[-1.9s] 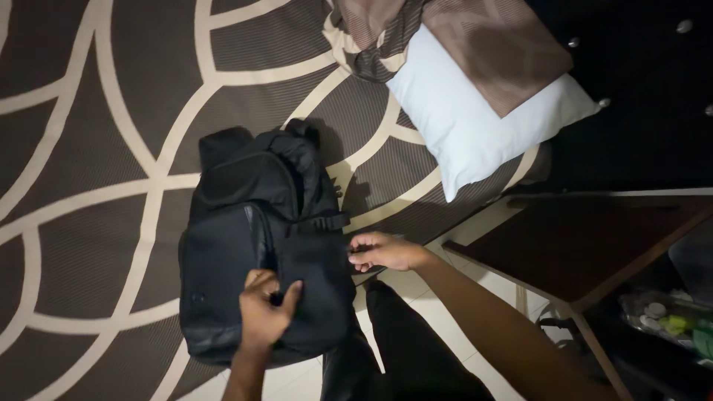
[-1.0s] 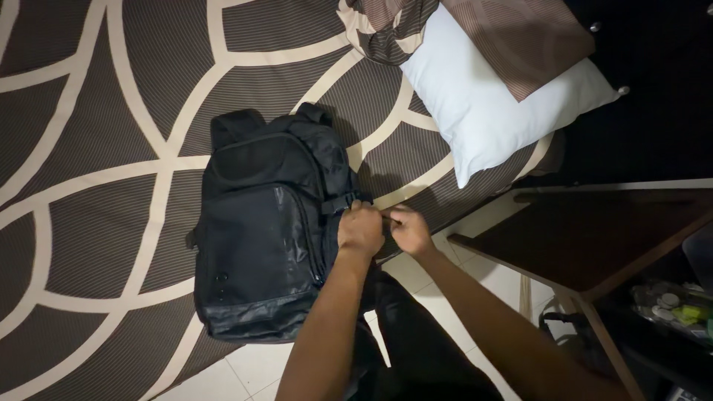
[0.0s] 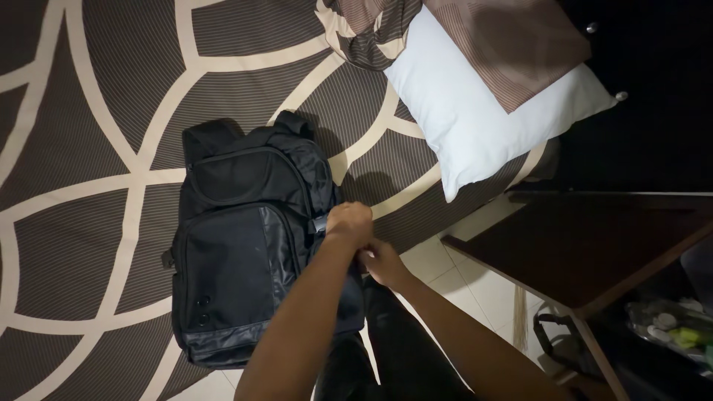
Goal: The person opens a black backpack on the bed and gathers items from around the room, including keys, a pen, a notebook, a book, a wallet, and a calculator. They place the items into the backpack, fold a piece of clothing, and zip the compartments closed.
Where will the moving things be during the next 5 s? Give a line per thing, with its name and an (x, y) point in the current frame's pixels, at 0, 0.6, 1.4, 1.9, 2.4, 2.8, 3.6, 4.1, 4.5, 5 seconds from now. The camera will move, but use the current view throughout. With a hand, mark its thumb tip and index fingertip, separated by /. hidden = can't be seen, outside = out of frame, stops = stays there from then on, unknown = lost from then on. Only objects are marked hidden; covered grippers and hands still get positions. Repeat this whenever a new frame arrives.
black backpack: (262, 245) (266, 244) (272, 247) (268, 243) (273, 242) (275, 239) (266, 244) (276, 243) (271, 254) (252, 243)
left hand: (366, 234)/(361, 222) (348, 224)/(342, 229) (324, 222)/(315, 225) (321, 223)/(319, 228) (318, 252)/(322, 258) (332, 290)/(332, 299) (274, 258)/(301, 256) (258, 303)/(223, 296) (268, 318)/(257, 312) (251, 294)/(236, 288)
right hand: (360, 253)/(357, 253) (362, 253)/(361, 250) (355, 241)/(354, 239) (340, 242)/(339, 234) (338, 247)/(336, 236) (344, 240)/(344, 234) (268, 212)/(265, 171) (258, 181)/(269, 148) (257, 181)/(264, 167) (302, 260)/(310, 256)

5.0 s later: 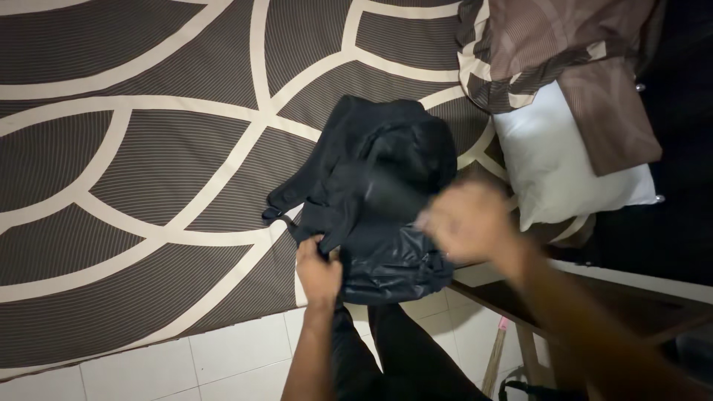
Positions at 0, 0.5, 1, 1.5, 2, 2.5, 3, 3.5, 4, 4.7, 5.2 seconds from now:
black backpack: (373, 200) (381, 197) (378, 200) (375, 211) (391, 207) (394, 204) (381, 208) (365, 221) (369, 224) (369, 215) (359, 225)
left hand: (335, 250)/(323, 239) (360, 222)/(346, 192) (355, 251)/(339, 217) (338, 251)/(313, 231) (411, 211)/(401, 181) (383, 187)/(374, 169) (366, 192)/(352, 175) (433, 235)/(428, 238) (448, 246)/(435, 238) (462, 204)/(450, 194) (447, 177)/(442, 181)
right hand: (433, 224)/(444, 222) (413, 222)/(411, 216) (414, 142)/(424, 131) (415, 239)/(415, 224) (418, 248)/(417, 229) (429, 222)/(438, 195) (456, 192)/(447, 196) (451, 218)/(445, 215) (451, 184)/(449, 183) (442, 153)/(435, 151) (440, 159)/(437, 157)

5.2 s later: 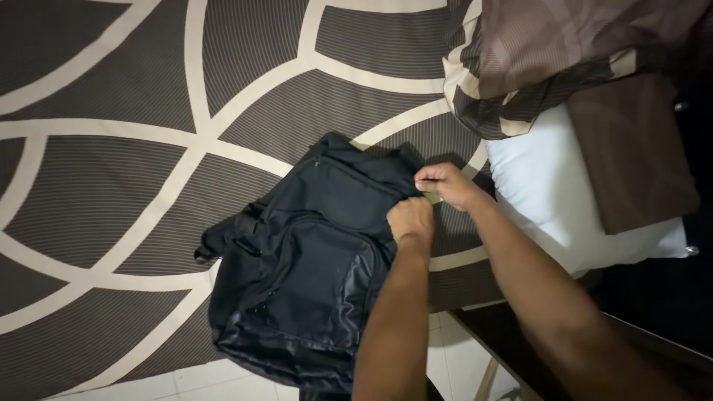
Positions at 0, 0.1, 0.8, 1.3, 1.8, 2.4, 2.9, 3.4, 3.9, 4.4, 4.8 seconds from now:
black backpack: (317, 262) (317, 261) (328, 271) (348, 266) (342, 261) (323, 198) (329, 207) (325, 231) (334, 212) (345, 259) (348, 208)
left hand: (424, 209)/(420, 212) (420, 211)/(411, 211) (444, 250)/(433, 250) (335, 222)/(310, 193) (291, 225)/(272, 216) (244, 303)/(245, 286) (261, 386)/(278, 380) outside outside outside outside
right hand: (417, 186)/(414, 183) (418, 188)/(415, 188) (366, 160)/(365, 156) (387, 209)/(416, 174) (363, 216)/(387, 187) (314, 307)/(285, 251) (334, 386)/(328, 353) (332, 239)/(331, 206) (336, 210)/(335, 204) (339, 246)/(341, 230) (320, 191)/(321, 170)

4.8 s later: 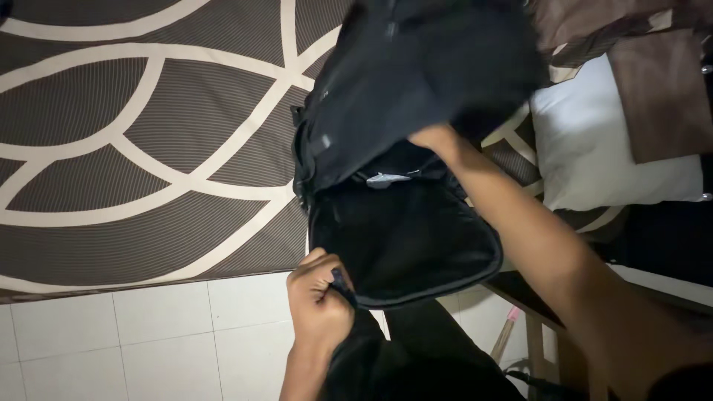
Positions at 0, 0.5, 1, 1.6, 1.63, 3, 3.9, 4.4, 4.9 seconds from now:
black backpack: (407, 145) (399, 142) (387, 139) (390, 103) (389, 104) (367, 68) stops
black wallet with white logo: hidden hidden hidden hidden hidden (314, 315) outside outside outside
left hand: (332, 299)/(339, 295) (332, 299)/(339, 297) (328, 308)/(337, 304) (394, 101)/(380, 17) (389, 97)/(381, 19) (345, 312)/(308, 244) outside outside outside
right hand: (395, 117)/(395, 102) (409, 108)/(408, 83) (390, 39)/(379, 13) (415, 86)/(412, 51) (416, 89)/(414, 55) (350, 367)/(328, 308) outside outside outside

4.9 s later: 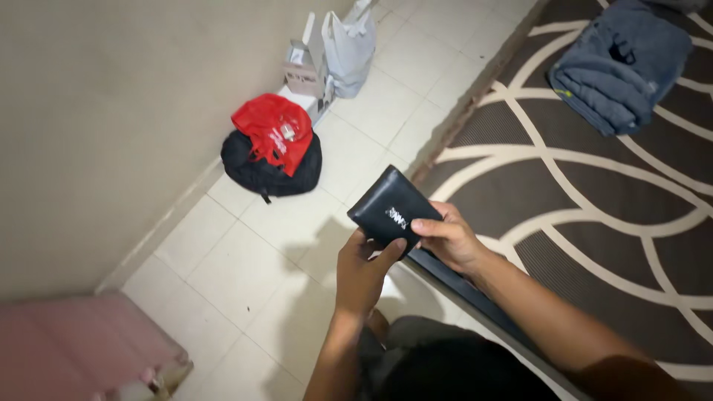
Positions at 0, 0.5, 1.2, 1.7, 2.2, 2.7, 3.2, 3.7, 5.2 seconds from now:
black wallet with white logo: (394, 213) (356, 74) outside outside outside outside hidden hidden hidden
left hand: (401, 244)/(395, 226) (346, 80)/(351, 91) outside outside outside outside outside/(524, 50) (467, 190)/(439, 220) outside
right hand: (418, 225)/(408, 222) (371, 100)/(369, 110) outside outside outside outside (527, 32)/(531, 80) (440, 186)/(451, 215) outside

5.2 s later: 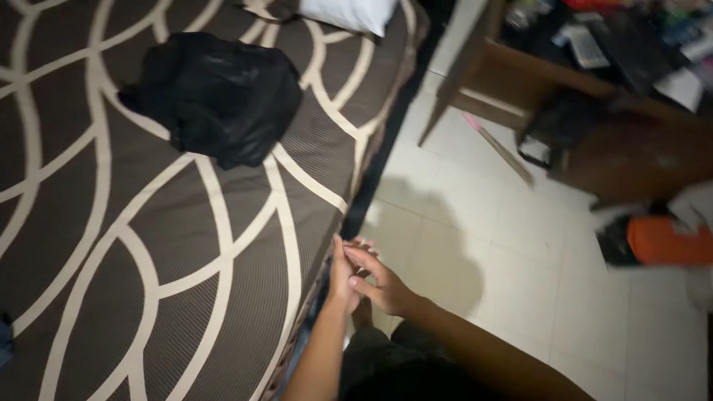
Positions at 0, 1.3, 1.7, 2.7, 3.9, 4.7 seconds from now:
black backpack: (217, 98) (239, 121) (240, 91) (277, 76) (318, 105) (317, 104)
left hand: (335, 242)/(360, 242) (322, 164)/(306, 157) (273, 131)/(259, 134) (327, 163)/(326, 151) (313, 185)/(308, 182) (315, 179)/(309, 179)
right hand: (358, 278)/(352, 252) (244, 103)/(228, 88) (294, 95)/(286, 89) (362, 115)/(355, 128) (381, 103)/(371, 109) (365, 103)/(352, 104)

